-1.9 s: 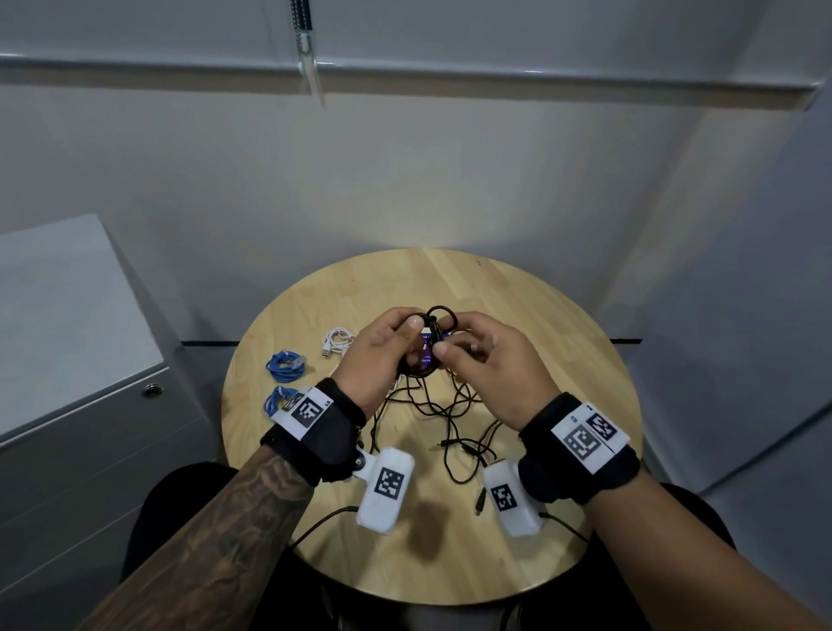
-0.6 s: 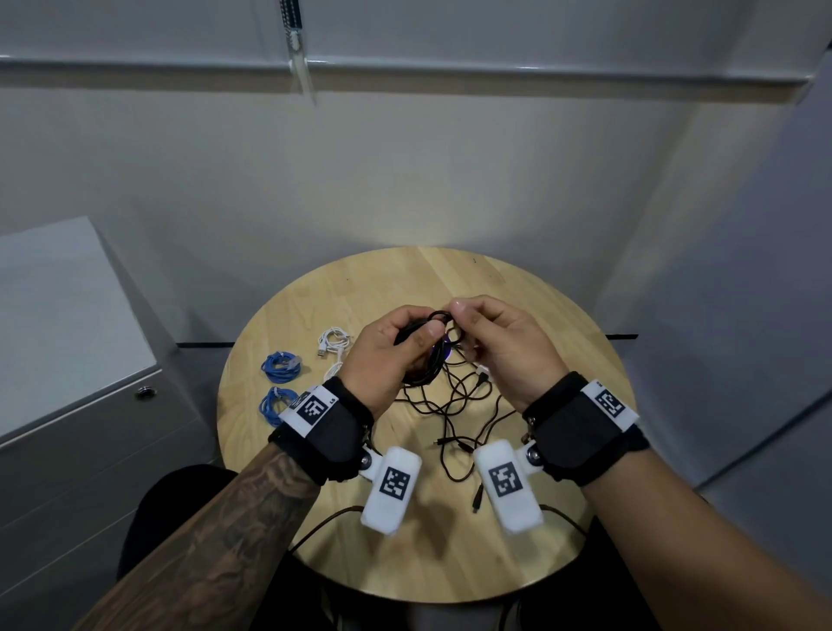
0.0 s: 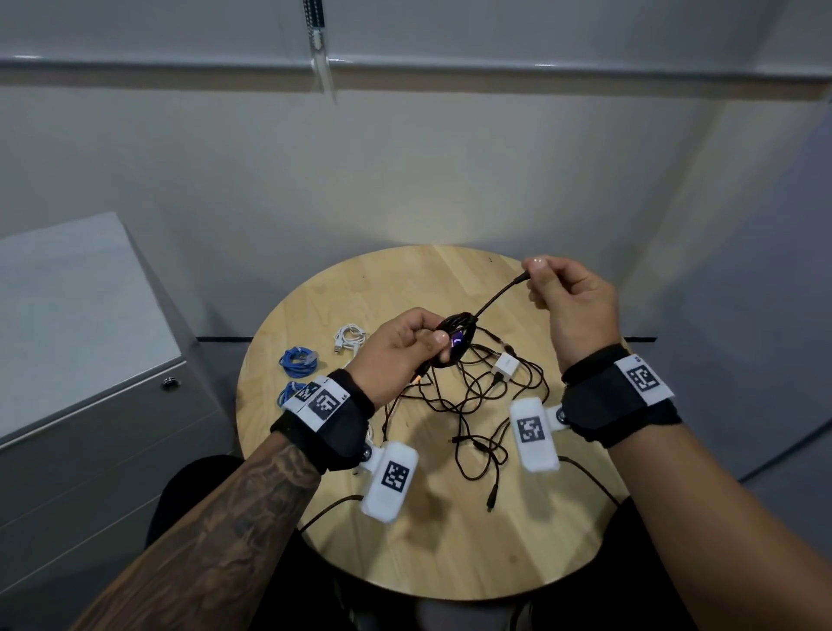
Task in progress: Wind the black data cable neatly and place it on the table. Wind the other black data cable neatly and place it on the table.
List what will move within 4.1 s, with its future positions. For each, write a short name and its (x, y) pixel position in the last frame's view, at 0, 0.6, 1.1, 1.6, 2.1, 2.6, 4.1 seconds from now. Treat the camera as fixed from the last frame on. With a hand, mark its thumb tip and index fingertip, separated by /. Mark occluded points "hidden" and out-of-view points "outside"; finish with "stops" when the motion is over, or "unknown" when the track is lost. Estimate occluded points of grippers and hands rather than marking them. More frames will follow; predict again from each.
black data cable: (455, 337) (464, 361) (450, 431) (421, 437) (415, 429) (321, 428) (306, 459)
black cable with white charger: (507, 371) (507, 371) (507, 371) (507, 371) (507, 371) (507, 371) (495, 358)
thin black cable: (478, 449) (478, 449) (478, 449) (478, 449) (478, 449) (461, 447) (521, 323)
left hand: (442, 332)/(449, 335) (444, 351)/(456, 347) (439, 425)/(456, 392) (429, 422)/(435, 405) (412, 405)/(410, 409) (317, 399)/(319, 399) (463, 380)/(465, 372)
right hand: (537, 260)/(528, 263) (486, 340)/(467, 349) (451, 440)/(449, 443) (432, 451)/(425, 446) (445, 435)/(430, 407) (453, 443)/(458, 428) (531, 289)/(527, 297)

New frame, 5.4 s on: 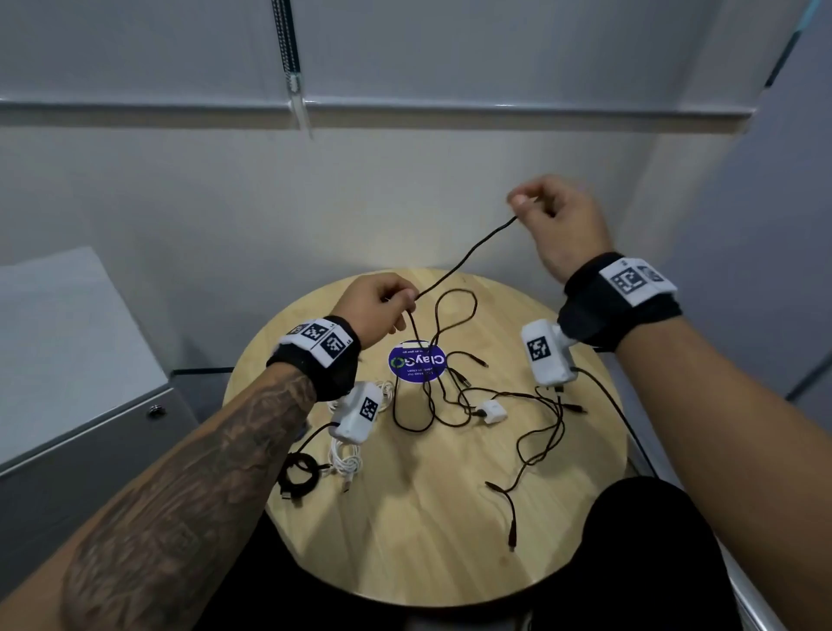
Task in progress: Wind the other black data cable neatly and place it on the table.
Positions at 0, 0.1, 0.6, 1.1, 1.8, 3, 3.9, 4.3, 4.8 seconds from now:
black cable with white charger: (442, 293) (435, 284) (445, 304) (447, 262) (432, 280) (469, 295) (454, 276) (454, 268) (462, 294)
left hand: (406, 293)/(417, 296) (412, 298)/(420, 297) (432, 286)/(435, 280) (413, 302)/(427, 234) (427, 269)/(431, 280) (431, 292)/(469, 313) (389, 268)/(400, 283) (446, 274)/(461, 294) (440, 310)/(455, 323)
right hand: (515, 197)/(509, 201) (545, 174)/(538, 173) (467, 259)/(476, 238) (511, 208)/(515, 228) (466, 245)/(472, 222) (507, 205)/(500, 218) (542, 232)/(549, 260) (467, 239)/(468, 245) (543, 207)/(541, 214)

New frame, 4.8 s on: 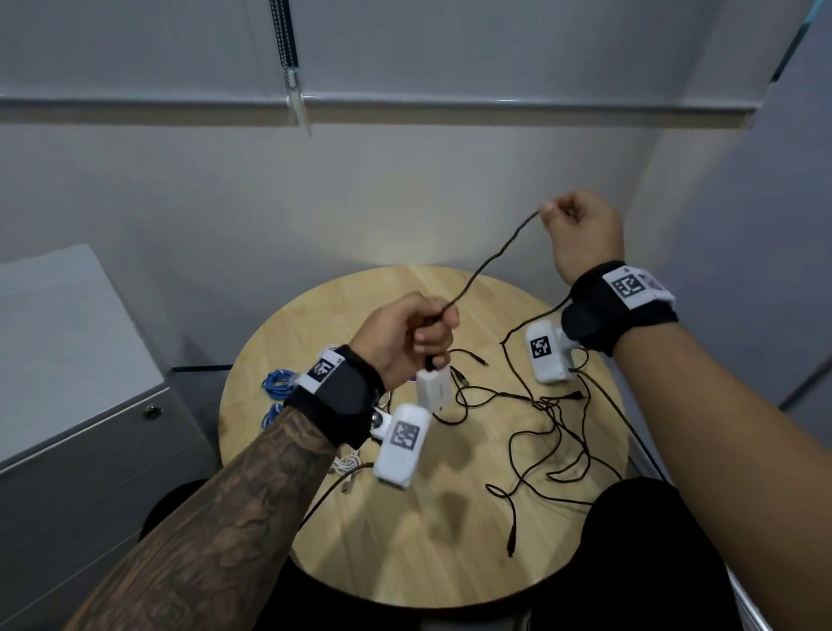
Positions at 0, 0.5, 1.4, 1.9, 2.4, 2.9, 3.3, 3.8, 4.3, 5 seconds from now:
black cable with white charger: (462, 293) (412, 275) (436, 336) (409, 307) (429, 343) (385, 309) (390, 298) (446, 309) (403, 315) (422, 281)
left hand: (439, 309)/(453, 322) (397, 237)/(410, 227) (441, 316)/(459, 327) (391, 283)/(401, 278) (436, 316)/(450, 331) (370, 284)/(381, 276) (367, 276)/(375, 267) (451, 310)/(449, 335) (404, 307)/(399, 331) (399, 243)/(415, 238)
right hand: (544, 203)/(542, 210) (437, 347)/(434, 355) (484, 274)/(474, 270) (426, 382)/(422, 402) (468, 300)/(459, 296) (427, 373)/(422, 388) (430, 375)/(416, 377) (470, 301)/(475, 298) (488, 272)/(497, 304) (448, 320)/(435, 326)

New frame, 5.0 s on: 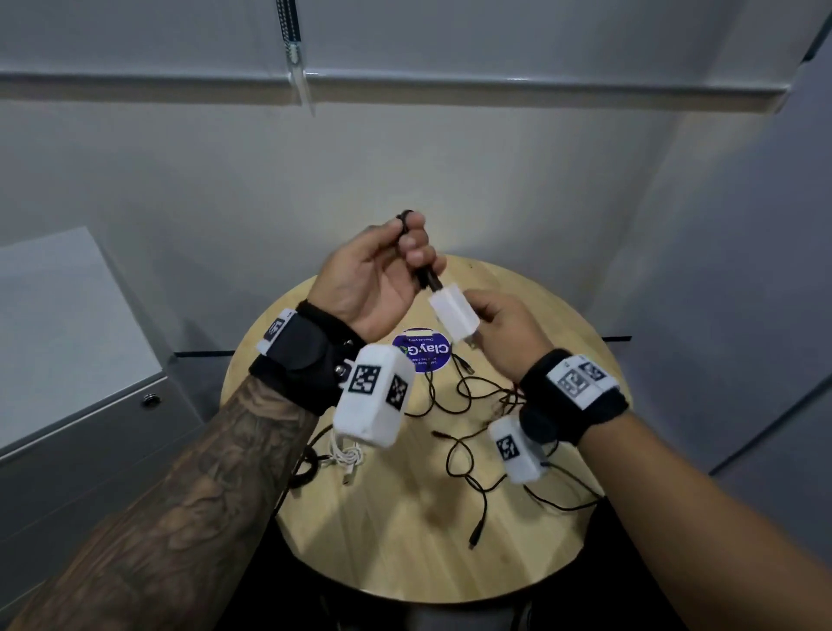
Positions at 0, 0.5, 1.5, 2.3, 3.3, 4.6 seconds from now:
black cable with white charger: (428, 271) (385, 267) (434, 329) (373, 277) (374, 258) (381, 298)
left hand: (404, 230)/(421, 226) (375, 245)/(377, 229) (443, 289)/(463, 303) (348, 247)/(359, 240) (349, 217)/(368, 212) (354, 265)/(376, 265)
right hand: (454, 312)/(441, 318) (426, 366)/(415, 375) (468, 283)/(471, 291) (418, 371)/(417, 386) (407, 351)/(387, 353) (408, 398)/(406, 401)

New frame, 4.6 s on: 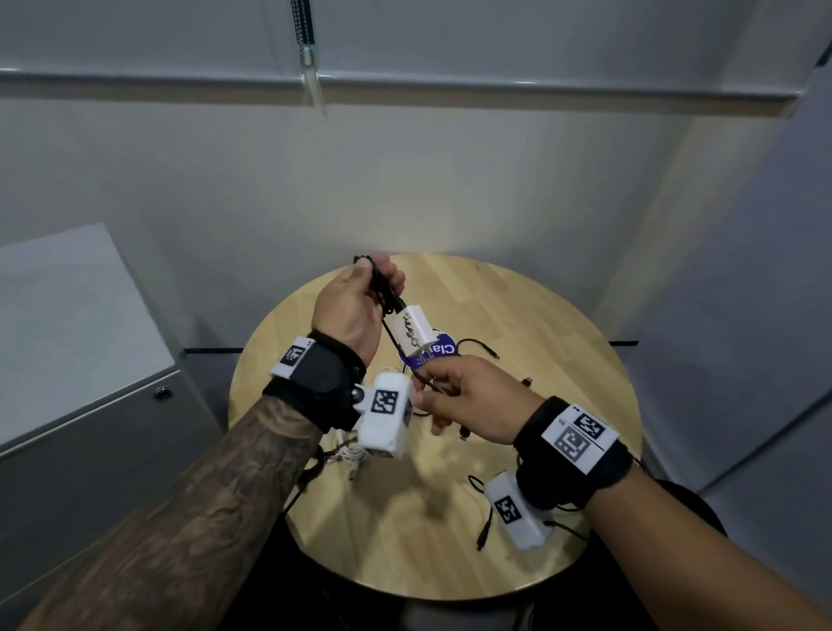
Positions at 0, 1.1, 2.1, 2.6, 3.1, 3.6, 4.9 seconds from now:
black cable with white charger: (390, 297) (417, 374) (417, 384) (416, 382) (421, 389) stops
left hand: (364, 264)/(385, 264) (418, 322)/(398, 358) (414, 340)/(410, 370) (407, 343)/(405, 367) (411, 350)/(408, 373) (409, 349)/(404, 370) (440, 384)/(435, 376)
right hand: (415, 395)/(413, 399) (454, 351)/(449, 348) (431, 378)/(436, 392) (431, 383)/(428, 382) (472, 362)/(466, 353) (471, 360)/(463, 351) (446, 360)/(437, 359)

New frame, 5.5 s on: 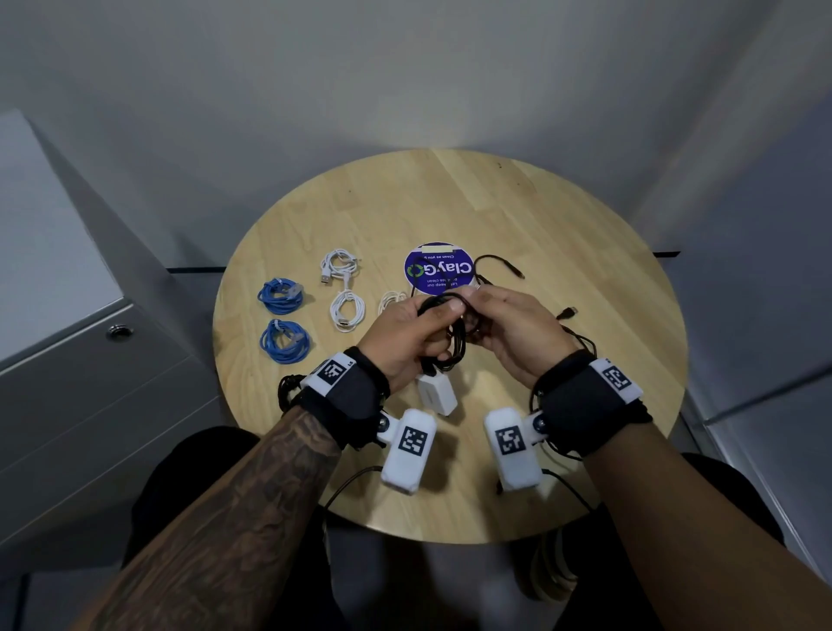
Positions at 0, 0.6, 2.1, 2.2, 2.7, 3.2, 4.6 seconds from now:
black cable with white charger: (442, 336) (446, 348) (437, 317) (443, 321) (443, 332) stops
left hand: (462, 305)/(465, 311) (460, 330)/(456, 321) (435, 291)/(451, 283) (440, 295)/(456, 289) (458, 319)/(459, 308) (462, 323)/(460, 308) (453, 317)/(461, 310)
right hand: (462, 293)/(445, 299) (557, 232)/(537, 242) (422, 334)/(435, 279) (422, 327)/(439, 281) (456, 295)/(470, 292) (467, 305)/(465, 295) (519, 259)/(497, 263)

